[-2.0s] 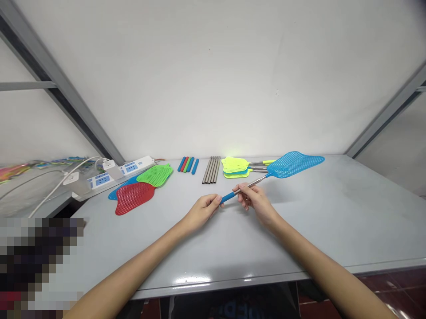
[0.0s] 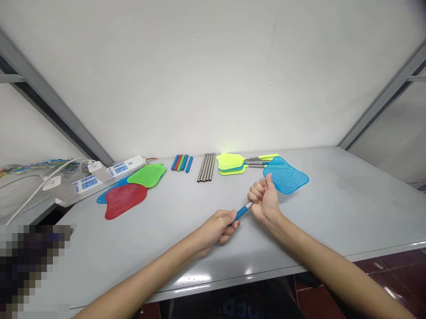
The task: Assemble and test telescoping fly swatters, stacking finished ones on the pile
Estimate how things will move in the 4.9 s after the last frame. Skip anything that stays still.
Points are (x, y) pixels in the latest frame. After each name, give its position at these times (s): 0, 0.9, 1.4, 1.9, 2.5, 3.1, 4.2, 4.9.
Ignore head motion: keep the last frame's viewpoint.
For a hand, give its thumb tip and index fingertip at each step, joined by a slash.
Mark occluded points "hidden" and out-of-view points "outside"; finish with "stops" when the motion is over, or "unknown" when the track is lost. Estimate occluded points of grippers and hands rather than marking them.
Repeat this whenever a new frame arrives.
blue telescoping fly swatter: (268, 187) (255, 187) (253, 195) (256, 197) (263, 191) (260, 199) (258, 200) (262, 186)
left hand: (239, 210)/(236, 228) (237, 214)/(237, 228) (238, 217)/(235, 238) (239, 222)/(232, 231) (235, 213)/(231, 225) (239, 223)/(234, 236) (242, 220)/(241, 230) (235, 217)/(232, 224)
right hand: (270, 173)/(266, 190) (258, 169)/(256, 178) (254, 178)/(256, 193) (258, 184)/(260, 197) (270, 177)/(263, 194) (262, 185)/(260, 199) (261, 185)/(260, 199) (265, 171)/(262, 188)

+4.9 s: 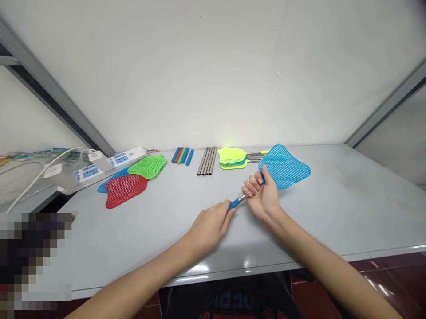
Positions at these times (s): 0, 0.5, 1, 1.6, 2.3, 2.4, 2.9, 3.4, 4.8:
blue telescoping fly swatter: (264, 181) (263, 189) (260, 190) (260, 188) (261, 190) (261, 189) (260, 187) (257, 184) (243, 182)
left hand: (234, 211)/(231, 218) (237, 216)/(232, 222) (242, 214)/(236, 230) (239, 210)/(236, 223) (240, 213)/(232, 229) (241, 211)/(233, 228) (241, 211)/(238, 226) (241, 209)/(246, 225) (243, 217)/(244, 225)
right hand: (267, 166)/(263, 184) (260, 175)/(262, 192) (256, 176)/(260, 193) (258, 174)/(262, 192) (260, 177)/(258, 196) (259, 178)/(258, 197) (259, 175)/(260, 196) (256, 172)/(255, 192) (244, 171)/(236, 178)

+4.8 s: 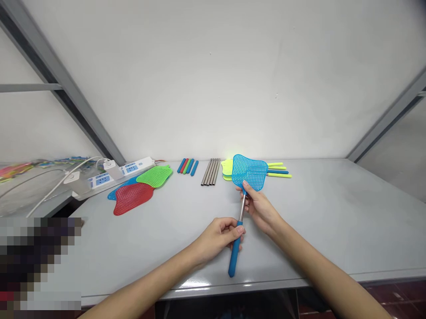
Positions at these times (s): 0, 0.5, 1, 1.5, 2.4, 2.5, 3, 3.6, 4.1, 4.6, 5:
blue telescoping fly swatter: (245, 193) (243, 194) (246, 191) (247, 191) (194, 178) (187, 184) (187, 193) (194, 198) stops
left hand: (245, 227)/(245, 236) (244, 226)/(244, 237) (232, 214)/(236, 225) (235, 217)/(239, 229) (215, 194)/(215, 190) (201, 185)/(204, 184) (192, 182)/(185, 200) (204, 189)/(197, 202) (201, 191)/(196, 204) (195, 189)/(197, 202) (195, 189)/(200, 200)
right hand: (246, 182)/(238, 189) (244, 184)/(235, 189) (247, 184)/(247, 193) (248, 183)/(246, 192) (226, 205)/(221, 209) (225, 210)/(220, 219) (217, 228)/(219, 236) (209, 233)/(215, 243) (212, 230)/(212, 244) (216, 221)/(206, 237) (224, 208)/(207, 218)

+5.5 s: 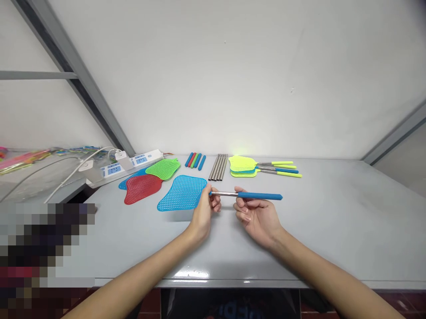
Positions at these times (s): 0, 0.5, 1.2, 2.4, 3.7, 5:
blue telescoping fly swatter: (210, 193) (216, 198) (221, 204) (225, 207) (229, 202) (227, 205)
left hand: (210, 183)/(216, 196) (219, 189)/(220, 209) (227, 196)/(237, 225) unknown
right hand: (248, 204)/(238, 189) (238, 198)/(231, 198) (235, 200)/(236, 216) (235, 206)/(242, 223) (241, 196)/(240, 215) (236, 199)/(241, 221)

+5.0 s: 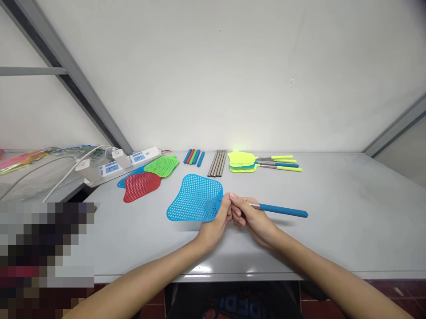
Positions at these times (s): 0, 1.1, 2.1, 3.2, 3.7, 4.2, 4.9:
left hand: (231, 194)/(229, 214) (229, 194)/(227, 219) (228, 191)/(226, 216) (234, 197)/(236, 214) (229, 192)/(229, 212) (230, 192)/(226, 209) (228, 189)/(224, 206)
right hand: (235, 195)/(240, 217) (237, 197)/(246, 211) (240, 196)/(251, 210) (234, 200)/(244, 216) (236, 197)/(244, 211) (239, 197)/(249, 210) (241, 194)/(252, 207)

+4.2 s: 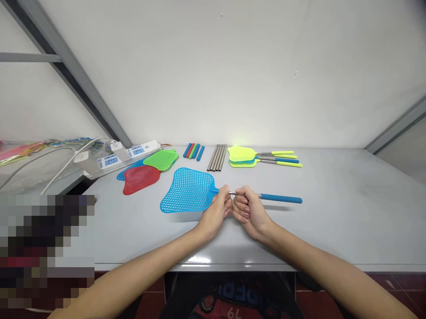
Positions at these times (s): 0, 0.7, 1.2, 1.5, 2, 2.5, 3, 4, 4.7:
blue telescoping fly swatter: (221, 192) (221, 189) (221, 188) (221, 187) (220, 187) (220, 186) (219, 186) (218, 183) (217, 182)
left hand: (229, 185)/(224, 202) (227, 182)/(223, 199) (226, 182)/(223, 196) (226, 181)/(222, 196) (224, 180)/(220, 196) (224, 180)/(219, 195) (223, 179)/(218, 195) (221, 177)/(213, 192) (219, 175)/(211, 190)

